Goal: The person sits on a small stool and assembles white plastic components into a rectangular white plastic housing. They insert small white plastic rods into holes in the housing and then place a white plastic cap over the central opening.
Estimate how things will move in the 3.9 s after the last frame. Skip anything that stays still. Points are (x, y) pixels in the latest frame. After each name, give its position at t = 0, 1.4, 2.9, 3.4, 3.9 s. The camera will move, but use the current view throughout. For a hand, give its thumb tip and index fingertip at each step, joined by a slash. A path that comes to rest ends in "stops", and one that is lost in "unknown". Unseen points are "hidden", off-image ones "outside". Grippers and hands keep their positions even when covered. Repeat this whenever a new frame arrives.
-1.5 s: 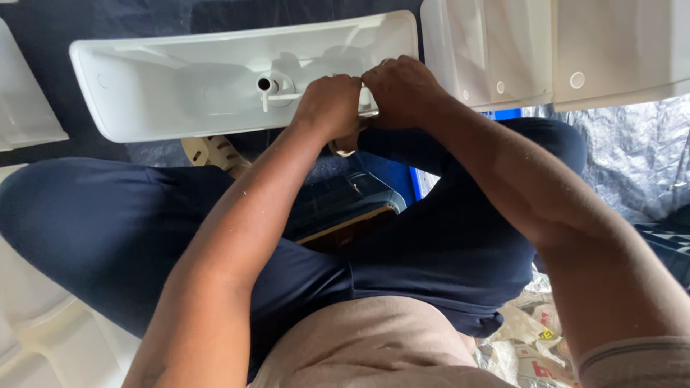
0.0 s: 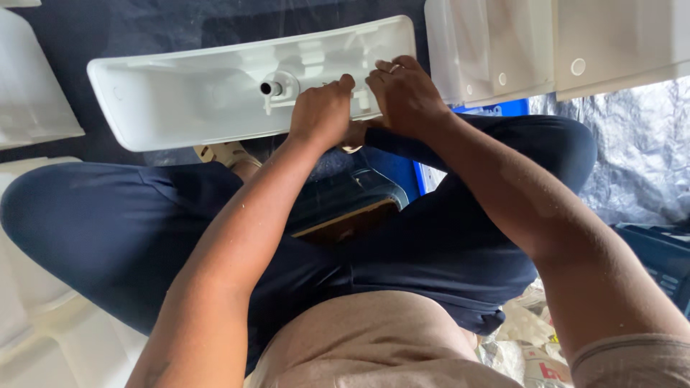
white plastic cistern housing: (253, 86) (260, 26) outside stops
white plastic cistern housing: (623, 43) (623, 43) (623, 43) outside (344, 79)
white plastic lever rod: (285, 103) (299, 35) hidden hidden hidden
left hand: (353, 109)/(347, 90) (250, 70)/(248, 73) (248, 44)/(257, 65) (425, 111)/(400, 26) (163, 197)/(119, 168)
right hand: (365, 118)/(372, 84) (366, 31)/(366, 2) outside outside (378, 160)/(405, 49)

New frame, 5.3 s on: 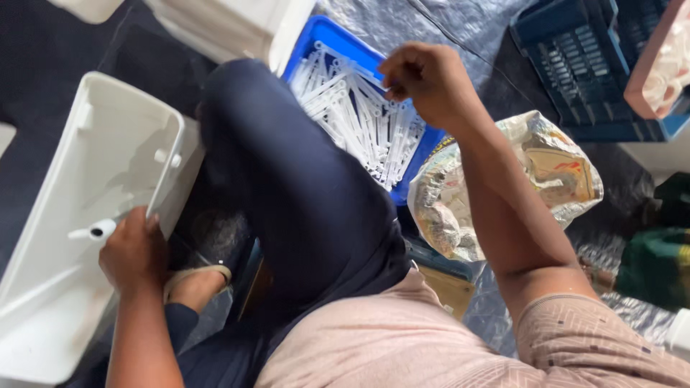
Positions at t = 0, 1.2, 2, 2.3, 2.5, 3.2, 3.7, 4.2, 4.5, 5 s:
white plastic cistern housing: (92, 226) (96, 247) (85, 221) (88, 228) (85, 225) (76, 234) (76, 232) (80, 227) (78, 222) (83, 227)
white plastic lever rod: hidden (581, 141) (542, 152) (262, 116) (149, 123) (115, 146) (136, 149) (149, 162) (135, 197) (134, 206)
white plastic flush handle cap: hidden hidden (522, 196) (282, 195) (151, 175) (103, 187) (163, 97) (190, 110) (173, 153) (165, 159)
left hand: (158, 216)/(148, 216) (140, 229)/(135, 234) (167, 203)/(152, 196) (165, 192)/(156, 186) (153, 190)/(160, 185) (171, 202)/(162, 196) (149, 199)/(137, 204) (161, 229)/(76, 217) (156, 230)/(96, 225) (157, 236)/(104, 228)
right hand: (391, 82)/(381, 80) (531, 146)/(516, 155) (521, 187)/(515, 189) (274, 169)/(277, 176) (135, 152)/(133, 165) (89, 175)/(68, 169) (132, 136)/(138, 112) (169, 136)/(167, 123) (159, 180)/(150, 165) (157, 187)/(148, 173)

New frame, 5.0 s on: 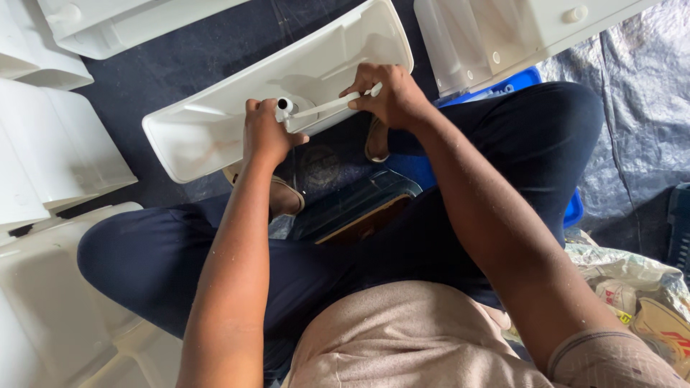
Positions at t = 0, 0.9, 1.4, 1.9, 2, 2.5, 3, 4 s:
white plastic cistern housing: (278, 95) (287, 104) (284, 98) (285, 97) (281, 95) (283, 93) (295, 97) (281, 97)
white plastic lever rod: (326, 107) (342, 104) (360, 94) (330, 99) (328, 97) (357, 78) (362, 77) (351, 77)
white plastic flush handle cap: (375, 91) (395, 79) (394, 71) (437, 86) (427, 106) (394, 121) (395, 95) (368, 88)
left hand: (306, 140)/(280, 106) (303, 130)/(296, 102) (367, 120)/(346, 84) (386, 116)/(358, 67) (384, 101)/(358, 65) (364, 75)/(366, 67) (369, 77)/(370, 65) (358, 77)/(358, 69)
right hand: (351, 106)/(355, 92) (373, 103)/(378, 88) (381, 95)/(380, 81) (427, 54)/(430, 74) (418, 74)/(424, 94) (397, 104)/(400, 109) (395, 84)/(401, 86) (382, 75)/(395, 73)

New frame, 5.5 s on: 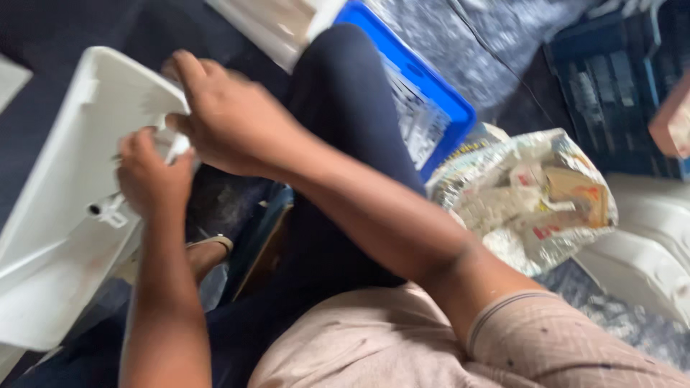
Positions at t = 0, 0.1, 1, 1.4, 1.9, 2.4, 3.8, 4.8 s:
white plastic cistern housing: (86, 199) (106, 198) (102, 184) (65, 211) (78, 208) (82, 208) (82, 201) (86, 227)
white plastic lever rod: (119, 200) (117, 204) (133, 191) (138, 186) (150, 173) (153, 172) (159, 175) (162, 189)
white plastic flush handle cap: (176, 145) (187, 138) (188, 154) (198, 138) (200, 128) (205, 125) (216, 132) (218, 149)
left hand: (195, 150)/(156, 129) (193, 157)/(154, 137) (216, 168)/(181, 146) (225, 155)/(184, 140) (232, 143)/(188, 133) (226, 139)/(190, 129) (202, 143)/(197, 132) (240, 161)/(203, 146)
right hand: (187, 109)/(197, 82) (305, 76)/(297, 79) (397, 152)/(403, 150) (353, 46)/(356, 31) (198, 110)/(189, 107) (202, 107)/(168, 96) (223, 143)/(205, 117) (231, 170)/(194, 129)

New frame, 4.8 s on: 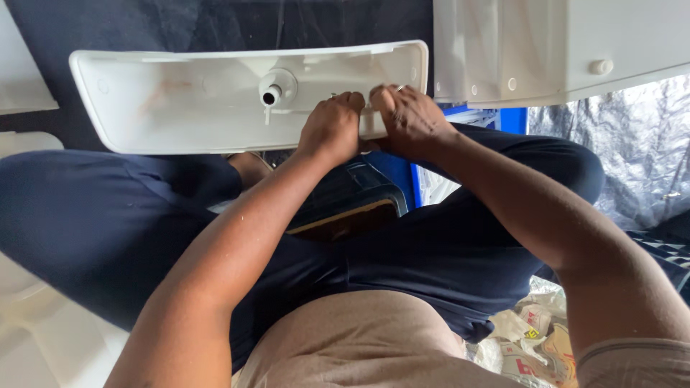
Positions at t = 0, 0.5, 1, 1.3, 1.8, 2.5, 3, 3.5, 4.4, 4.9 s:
white plastic cistern housing: (250, 99) (245, 81) (254, 48) (237, 20) outside outside outside stops
white plastic cistern housing: (609, 45) (609, 45) (609, 45) (609, 45) (609, 45) (609, 45) (609, 45) (675, 9) (298, 60) (299, 68)
white plastic lever rod: (296, 112) (291, 102) (319, 70) (291, 9) hidden hidden hidden hidden hidden hidden
white plastic flush handle cap: (370, 124) (367, 117) (359, 89) (344, 14) hidden hidden hidden hidden hidden hidden
left hand: (373, 146)/(358, 110) (367, 140)/(357, 103) (302, 75)/(302, 75) (236, 58)/(212, 53) outside outside outside (406, 126)/(398, 115) (148, 100)/(142, 79) (196, 121)/(184, 119)
right hand: (364, 147)/(376, 97) (356, 149)/(374, 89) (365, 97)/(363, 72) (410, 10)/outside outside outside outside (635, 56)/(638, 53) (386, 69)/(382, 60) (360, 58)/(353, 20)

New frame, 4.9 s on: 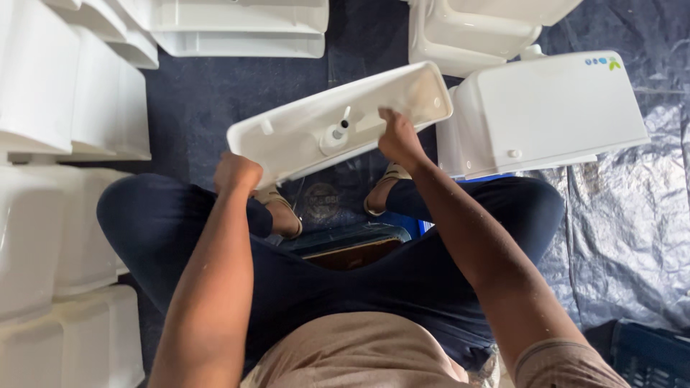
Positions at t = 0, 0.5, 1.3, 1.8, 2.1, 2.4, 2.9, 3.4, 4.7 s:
white plastic cistern housing: (340, 124) (343, 122) (328, 121) (286, 134) (275, 131) (275, 132) (242, 141) (244, 144) (293, 141)
white plastic lever rod: hidden hidden hidden hidden hidden hidden (574, 322) outside (653, 347)
left hand: (256, 168)/(246, 167) (311, 166)/(305, 164) (328, 147)/(326, 142) (311, 172)/(309, 168) (303, 176)/(302, 172) (299, 181)/(302, 176) (281, 169)/(275, 162) (286, 167)/(279, 160) (328, 184)/(319, 172)
right hand: (382, 128)/(378, 105) (331, 123)/(338, 95) (441, 128)/(435, 114) (470, 274)/(470, 269) (438, 252)/(452, 251) (436, 253)/(449, 255) (539, 303)/(548, 319) outside (606, 325)/(617, 318)

